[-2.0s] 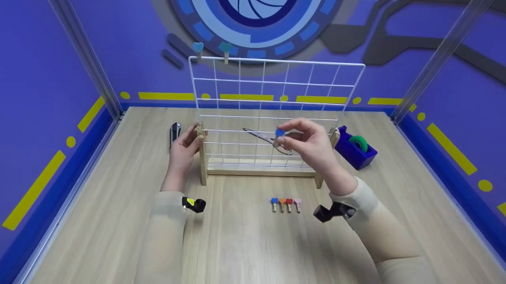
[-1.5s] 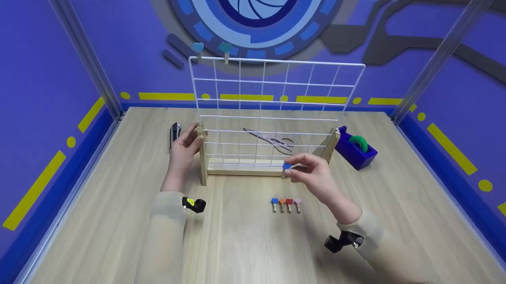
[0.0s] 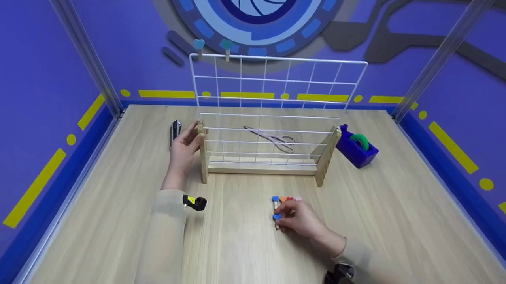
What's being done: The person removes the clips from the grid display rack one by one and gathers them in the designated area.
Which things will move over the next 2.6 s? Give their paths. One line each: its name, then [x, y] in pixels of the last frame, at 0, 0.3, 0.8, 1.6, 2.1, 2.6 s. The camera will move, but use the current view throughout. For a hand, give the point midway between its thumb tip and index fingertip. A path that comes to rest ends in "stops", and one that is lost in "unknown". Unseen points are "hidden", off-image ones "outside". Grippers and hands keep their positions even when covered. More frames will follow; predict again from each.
right hand: [278, 221] [278, 220] [283, 208] [274, 160] [260, 106] [247, 45]

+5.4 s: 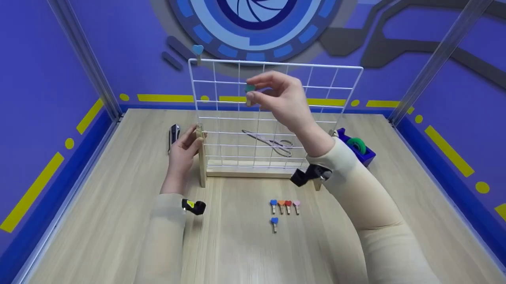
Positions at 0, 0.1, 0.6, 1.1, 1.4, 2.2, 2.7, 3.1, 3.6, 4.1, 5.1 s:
teal green heart clip: [250, 92] [253, 97] [274, 127] [287, 156] [289, 173] [285, 218] [284, 224] stops
right hand: [251, 92] [255, 97] [275, 127] [288, 156] [291, 174] [286, 217] [286, 224] [285, 224] [288, 215] [279, 193] [242, 97]

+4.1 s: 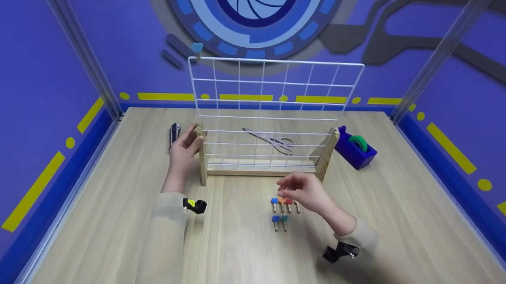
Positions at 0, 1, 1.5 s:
right hand: [280, 192] [242, 95] [218, 47]

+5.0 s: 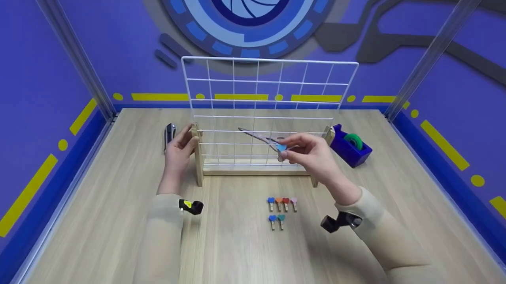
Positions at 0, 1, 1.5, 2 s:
light blue heart clip: [281, 151] [294, 213] [290, 220] [290, 221]
right hand: [283, 152] [295, 212] [291, 220] [291, 220]

